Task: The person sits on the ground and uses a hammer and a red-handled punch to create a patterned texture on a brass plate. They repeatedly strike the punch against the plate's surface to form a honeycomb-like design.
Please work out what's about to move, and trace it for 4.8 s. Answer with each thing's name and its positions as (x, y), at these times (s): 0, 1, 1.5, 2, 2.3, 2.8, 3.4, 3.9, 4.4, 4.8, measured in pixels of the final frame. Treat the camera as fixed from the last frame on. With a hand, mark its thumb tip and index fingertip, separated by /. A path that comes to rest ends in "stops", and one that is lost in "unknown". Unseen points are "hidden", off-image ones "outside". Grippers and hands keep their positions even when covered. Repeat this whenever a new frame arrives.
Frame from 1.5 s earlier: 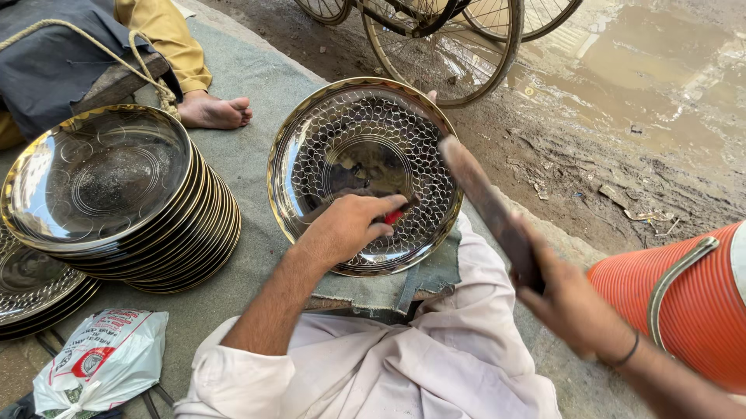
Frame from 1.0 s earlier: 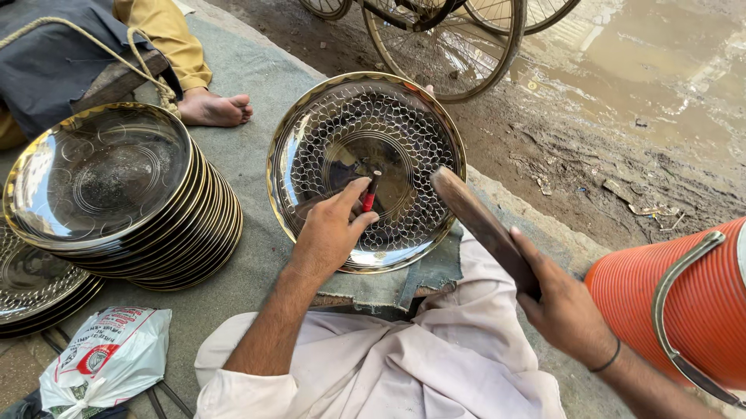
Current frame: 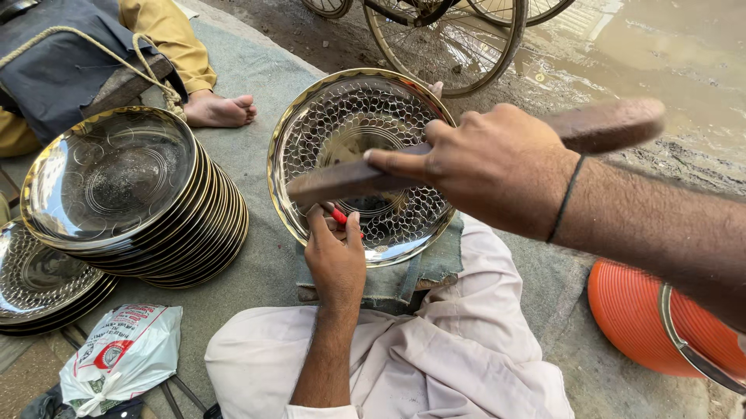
wooden mallet stick: (472, 154) (500, 242) (479, 160) (432, 150) (461, 156) (501, 279) (462, 201) (413, 134) (502, 219) (499, 288)
red-handled punch: (337, 214) (402, 223) (359, 203) (342, 208) (399, 209) (424, 240) (365, 211) (362, 210) (412, 213) (420, 246)
left hand: (354, 217)/(332, 209) (399, 240)/(413, 209) (370, 218)/(353, 188) (359, 213)/(336, 193) (402, 230)/(400, 189) (412, 250)/(442, 232) (381, 222)/(359, 196) (378, 220)/(354, 196) (411, 233)/(415, 196) (411, 256)/(435, 238)
right hand: (442, 181)/(370, 154) (511, 310)/(525, 243) (501, 237)/(503, 162) (462, 207)/(453, 140) (458, 223)/(483, 171) (517, 328)/(531, 275) (509, 249)/(495, 186) (482, 145)/(412, 126) (546, 279)/(526, 208) (523, 344)/(537, 284)

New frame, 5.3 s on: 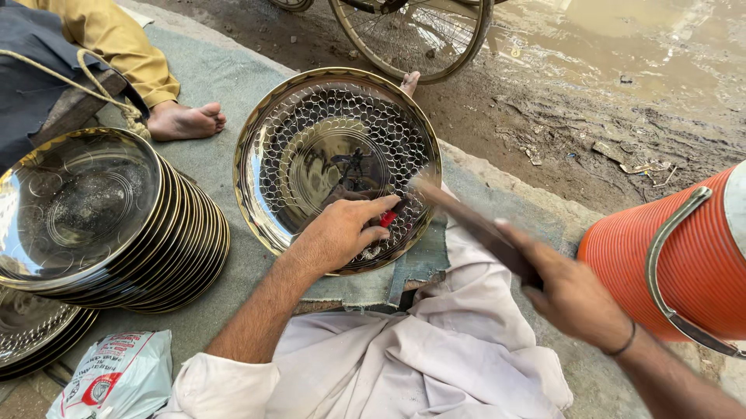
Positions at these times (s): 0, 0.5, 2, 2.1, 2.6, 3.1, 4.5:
wooden mallet stick: (483, 233) (469, 155) (503, 255) (498, 251) (440, 122) (432, 156) (436, 162)
red-handled punch: (389, 215) (344, 209) (406, 225) (404, 224) (357, 200) stops
left hand: (388, 235)/(397, 196) (362, 217)/(340, 200) (400, 240)/(423, 211) (397, 240)/(417, 209) (371, 217)/(352, 186) stops
right hand: (515, 282)/(518, 211) (485, 150)/(426, 133) (529, 303)/(527, 248) (524, 298)/(536, 238) (493, 183)/(461, 110) (483, 182)/(441, 122) (492, 178)/(437, 126)

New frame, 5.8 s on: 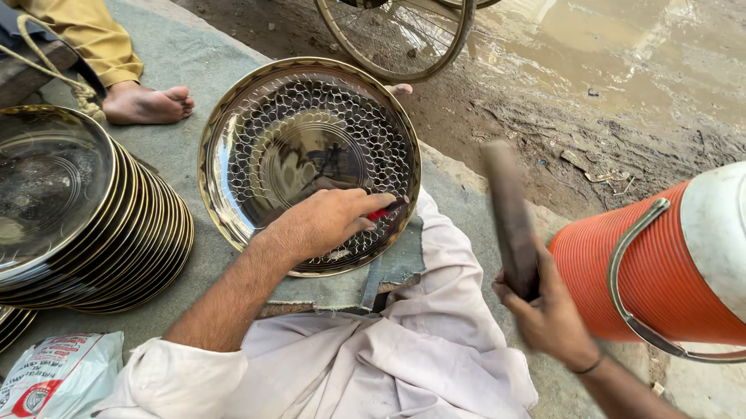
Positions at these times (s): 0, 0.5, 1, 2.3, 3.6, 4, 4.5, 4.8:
wooden mallet stick: (513, 221) (443, 174) (451, 133) (533, 234) (362, 137) (425, 120) (403, 128) (471, 174)
red-handled punch: (380, 213) (355, 197) (317, 207) (384, 222) (306, 216) (304, 206) (336, 187) (352, 194)
left hand: (370, 230)/(387, 199) (360, 214)/(352, 179) (338, 213)/(316, 202) (367, 232)/(399, 214) (326, 210)/(304, 212) (325, 209)/(295, 189) (347, 207)/(331, 175) (358, 214)/(353, 178)
right hand: (498, 290)/(526, 230) (501, 210)/(469, 157) (442, 126)/(353, 105) (499, 288)/(535, 244) (393, 139)/(317, 122) (416, 134)/(358, 100) (473, 178)/(430, 119) (500, 236)/(504, 166)

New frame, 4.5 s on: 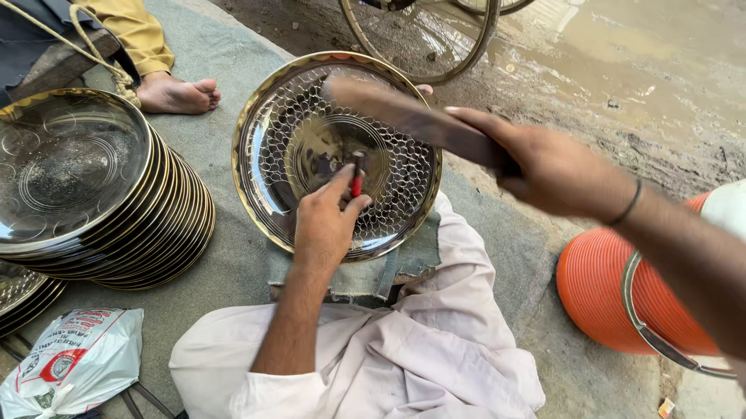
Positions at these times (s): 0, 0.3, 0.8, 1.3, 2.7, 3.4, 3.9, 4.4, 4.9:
wooden mallet stick: (429, 126) (492, 175) (491, 163) (418, 178) (497, 195) (475, 152) (500, 162) (498, 259) (502, 211)
red-handled punch: (358, 180) (374, 188) (365, 183) (342, 185) (398, 186) (345, 188) (396, 181) (406, 213) (399, 195)
left hand: (367, 201)/(353, 169) (379, 208)/(375, 173) (370, 203)/(362, 164) (358, 195)/(345, 168) (397, 204)/(410, 168) (364, 193)/(341, 177) (397, 198)/(403, 157) (394, 225)/(427, 205) (394, 212)/(413, 179)
right hand: (495, 178)/(456, 117) (517, 237)/(525, 169) (513, 232)/(517, 164) (469, 225)/(450, 167) (508, 268)/(518, 200) (484, 159)/(416, 128) (518, 234)/(520, 152) (493, 316)/(515, 262) (504, 276)/(515, 216)

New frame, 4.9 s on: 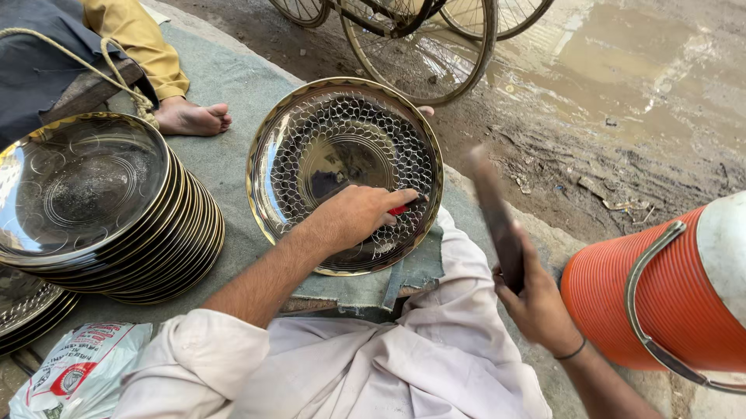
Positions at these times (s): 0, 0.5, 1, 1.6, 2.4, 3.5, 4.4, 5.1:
wooden mallet stick: (499, 223) (424, 157) (473, 163) (494, 214) (448, 179) (451, 163) (451, 200) (422, 155)
red-handled punch: (399, 208) (355, 195) (359, 199) (394, 205) (369, 198) (368, 199) (380, 209) (349, 206)
left hand: (394, 224)/(412, 193) (367, 207)/(348, 177) (371, 209)/(354, 180) (396, 218)/(412, 183) (378, 212)/(369, 175) (380, 214)/(365, 179) (384, 221)/(382, 187) (364, 215)/(344, 191)
right hand: (503, 287)/(511, 228) (492, 194)/(438, 138) (484, 165)/(434, 135) (506, 290)/(513, 226) (503, 218)/(468, 160) (500, 217)/(473, 149) (503, 246)/(491, 181) (475, 162)/(421, 138)

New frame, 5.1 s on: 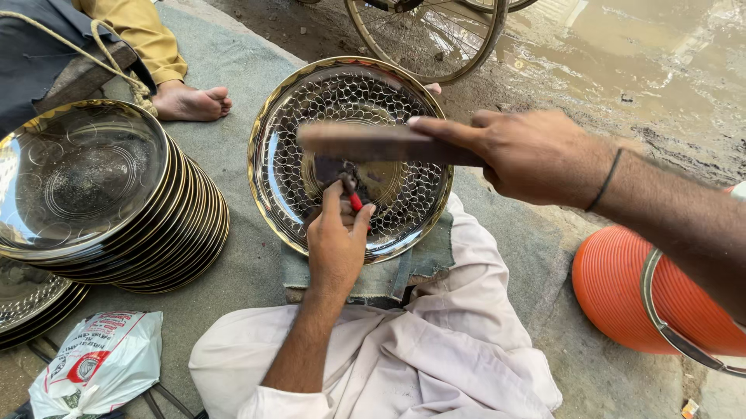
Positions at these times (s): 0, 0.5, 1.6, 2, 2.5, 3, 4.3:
wooden mallet stick: (431, 144) (495, 147) (502, 193) (415, 146) (508, 140) (487, 261) (404, 134)
red-handled punch: (354, 199) (380, 192) (392, 207) (351, 206) (389, 203) (408, 232) (351, 207)
left hand: (370, 208)/(349, 184) (389, 209)/(375, 172) (395, 223)/(397, 183) (367, 220)/(349, 201) (397, 223)/(390, 177) (403, 252)/(426, 220) (368, 227)/(348, 199)
right hand: (488, 151)/(429, 127) (513, 211)/(488, 133) (509, 254)/(513, 192) (475, 178)/(419, 118) (518, 216)/(510, 143) (515, 323)/(531, 257) (473, 178)/(420, 131)

